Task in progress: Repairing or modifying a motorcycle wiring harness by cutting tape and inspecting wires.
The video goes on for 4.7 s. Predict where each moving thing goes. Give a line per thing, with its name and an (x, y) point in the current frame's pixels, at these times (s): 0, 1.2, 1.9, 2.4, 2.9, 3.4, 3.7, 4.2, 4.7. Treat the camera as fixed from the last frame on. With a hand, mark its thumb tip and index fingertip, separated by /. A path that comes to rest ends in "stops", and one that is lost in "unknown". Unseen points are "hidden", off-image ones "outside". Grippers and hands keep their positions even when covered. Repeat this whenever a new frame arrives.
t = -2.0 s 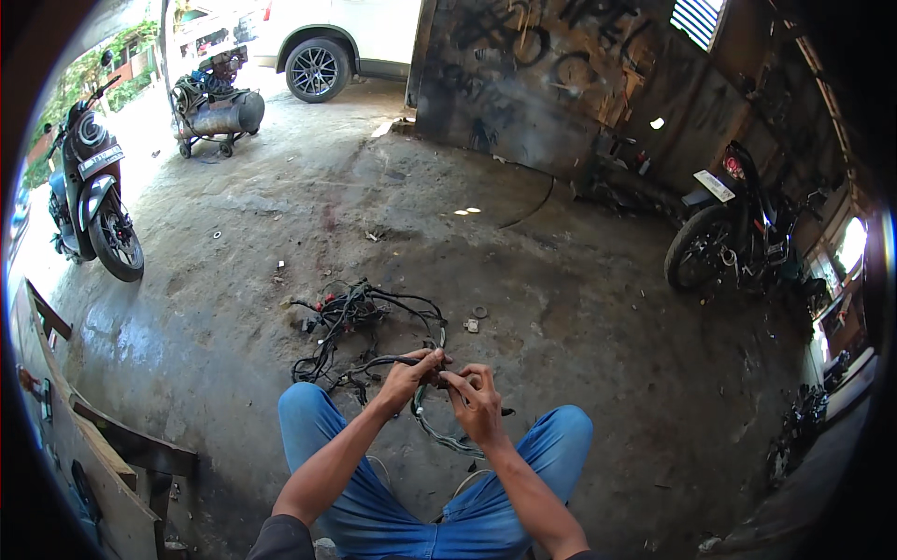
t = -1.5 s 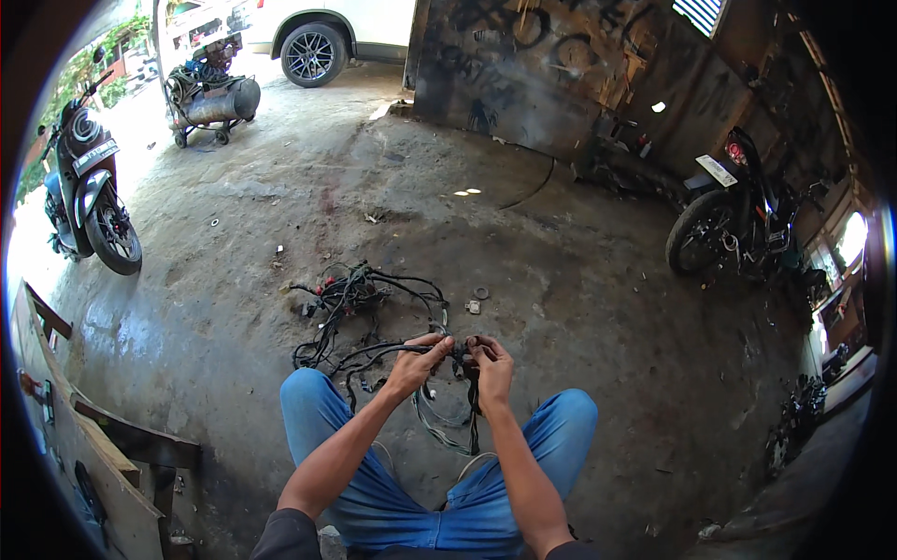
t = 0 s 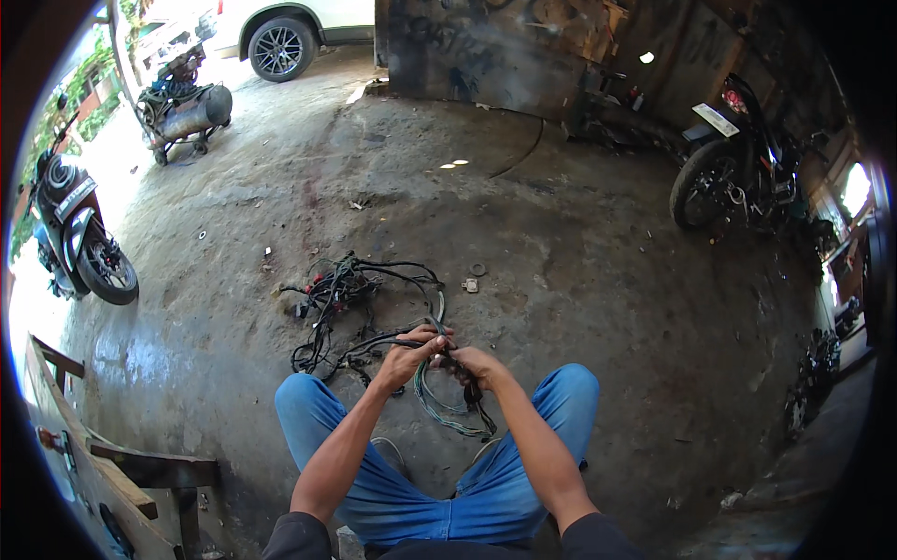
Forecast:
black motorcycle wiring harness: (446, 346) (443, 339) (446, 339) (441, 339) (444, 331) (450, 342) (445, 332) (427, 334) (428, 332)
left hand: (442, 340)/(449, 345) (431, 323)/(444, 328) (423, 324)/(436, 315) (429, 332)/(438, 330) (425, 323)/(435, 331) (456, 352)/(450, 342) (440, 328)/(437, 335) (419, 320)/(419, 335) (415, 319)/(422, 311)
right hand: (447, 348)/(443, 359) (475, 330)/(468, 331) (471, 330)/(461, 331) (455, 338)/(453, 326) (456, 316)/(453, 308) (456, 321)/(454, 320) (451, 338)/(454, 313) (431, 362)/(435, 347) (432, 356)/(442, 346)

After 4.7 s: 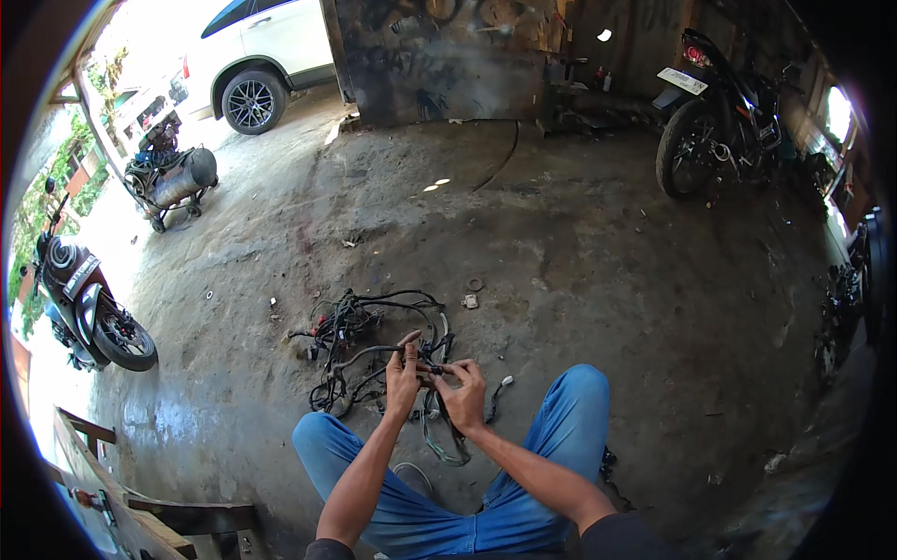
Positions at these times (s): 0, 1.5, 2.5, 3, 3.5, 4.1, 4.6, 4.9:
black motorcycle wiring harness: (426, 357) (426, 353) (434, 359) (440, 354) (438, 350) (428, 355) (409, 367) (411, 363)
left hand: (411, 346)/(418, 337) (404, 337)/(420, 337) (423, 345)/(437, 349) (431, 348)/(436, 356) (425, 347)/(435, 347) (411, 340)/(417, 351) (365, 338)/(372, 366) (349, 335)/(353, 359)
right hand: (434, 379)/(442, 368) (449, 354)/(444, 365) (435, 377)/(434, 367) (469, 345)/(465, 355) (487, 306)/(463, 318) (441, 361)/(439, 342) (423, 376)/(422, 365) (431, 372)/(427, 361)

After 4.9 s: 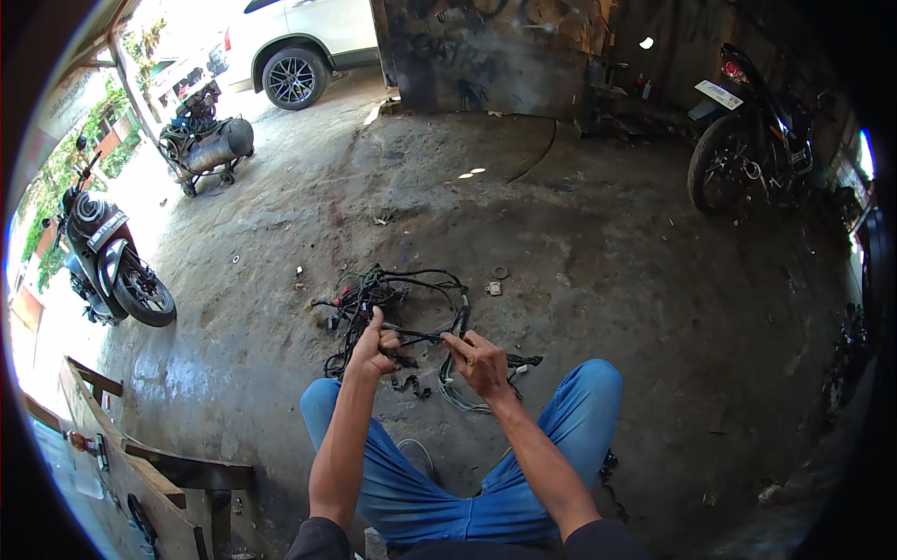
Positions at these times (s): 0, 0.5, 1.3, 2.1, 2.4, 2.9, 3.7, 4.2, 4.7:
black motorcycle wiring harness: (432, 337) (435, 335) (450, 327) (458, 328) (448, 333) (459, 331) (449, 337) stops
left hand: (374, 305)/(375, 328) (352, 292)/(353, 291) (365, 261)/(358, 234) (455, 335)/(453, 341) (410, 306)/(405, 325) (345, 272)/(366, 276) (440, 342)/(439, 338) (344, 246)/(362, 253) (447, 356)/(437, 339)
right hand: (450, 348)/(448, 336) (454, 342)/(451, 329) (463, 329)/(462, 328) (469, 331)/(465, 336) (458, 340)/(458, 333) (467, 337)/(470, 329) (461, 338)/(463, 336) (454, 349)/(454, 341) (459, 338)/(461, 335)

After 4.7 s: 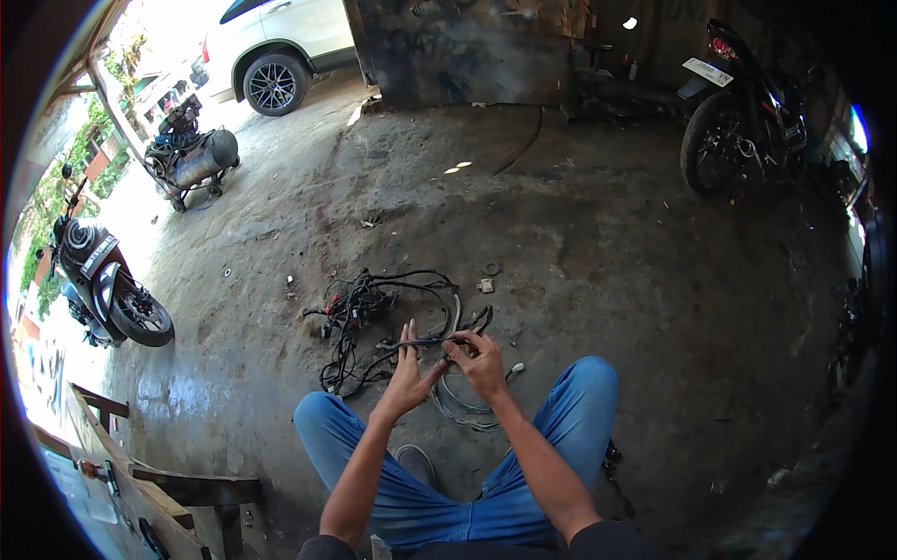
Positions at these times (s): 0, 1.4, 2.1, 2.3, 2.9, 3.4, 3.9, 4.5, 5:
left hand: (440, 362)/(429, 344) (426, 346)/(425, 330) (334, 297)/(359, 292) (325, 302)/(352, 313) (430, 352)/(435, 340) (409, 353)/(411, 365) (373, 283)/(385, 295) (426, 364)/(421, 377) (397, 347)/(396, 338)
right hand: (449, 344)/(452, 339) (458, 344)/(458, 346) (460, 351)/(461, 342) (468, 344)/(469, 340) (448, 355)/(450, 357) (459, 343)/(463, 339) (452, 355)/(449, 347) (459, 343)/(458, 346) (464, 341)/(462, 351)

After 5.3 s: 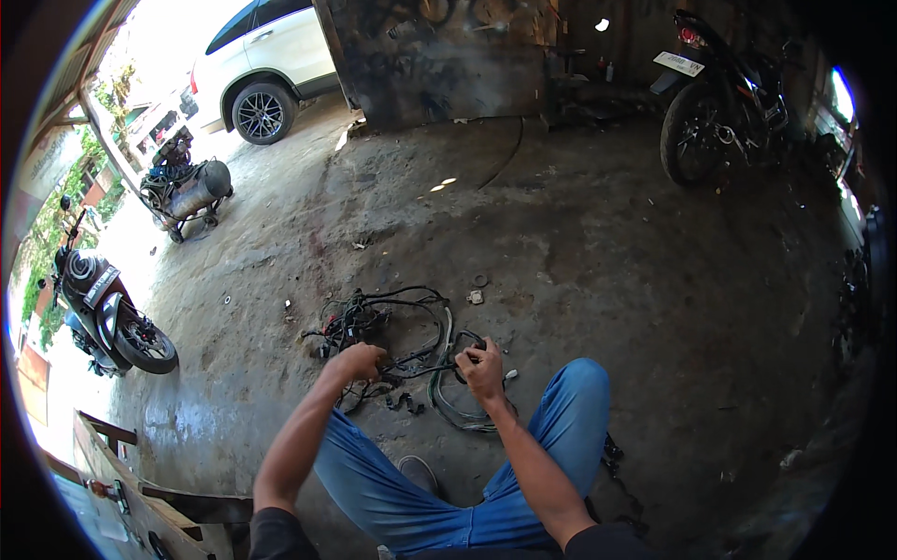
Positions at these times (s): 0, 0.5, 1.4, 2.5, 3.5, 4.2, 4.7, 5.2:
left hand: (375, 378)/(379, 367) (389, 310)/(390, 297) (432, 367)/(435, 375) (448, 383)/(451, 373) (438, 363)/(437, 368) (443, 372)/(440, 366) (463, 386)/(461, 379) (442, 360)/(444, 360)
right hand: (459, 355)/(462, 356) (449, 357)/(450, 366) (442, 373)/(444, 361) (429, 338)/(446, 351) (446, 372)/(456, 356) (399, 319)/(409, 329) (391, 315)/(409, 314) (459, 380)/(463, 369)

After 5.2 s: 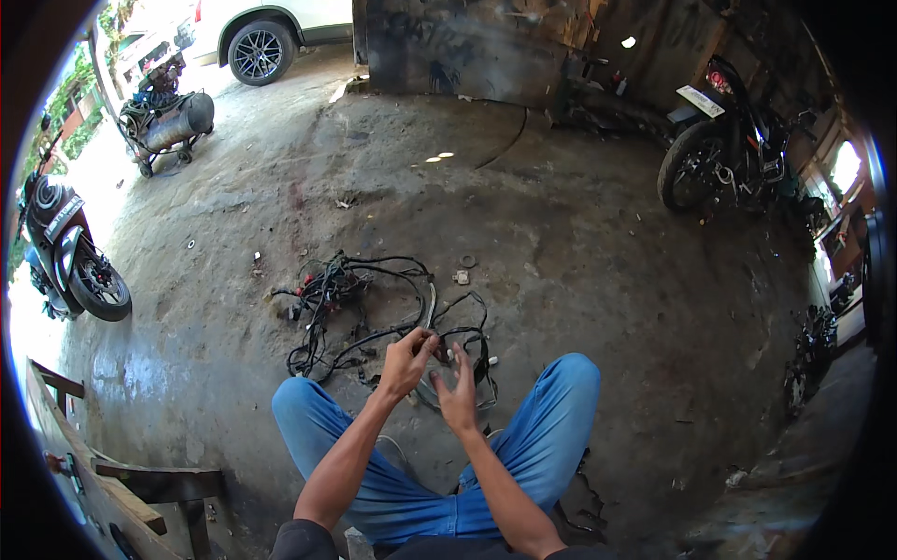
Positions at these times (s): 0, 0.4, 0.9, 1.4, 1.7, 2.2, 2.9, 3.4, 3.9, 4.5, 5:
black motorcycle wiring harness: (433, 335) (425, 331) (437, 335) (428, 339) (427, 336) (432, 338) (425, 338) (423, 342) (424, 333) (393, 337) (426, 330)
left hand: (436, 340)/(437, 341) (422, 338)/(417, 337) (440, 352)/(437, 348) (430, 343)/(425, 356) (419, 338)/(413, 345) (435, 351)/(430, 348) (428, 343)/(409, 334) (421, 354)/(415, 371) (414, 340)/(404, 344) (428, 358)/(423, 354) (433, 346)/(426, 352)
right hand: (452, 363)/(456, 352) (433, 405)/(430, 404) (397, 254)/(409, 243) (442, 369)/(446, 355) (430, 377)/(431, 373) (424, 319)/(434, 314) (433, 364)/(440, 347) (466, 354)/(463, 357) (450, 332)/(451, 331) (382, 310)/(381, 291) (428, 356)/(431, 340)

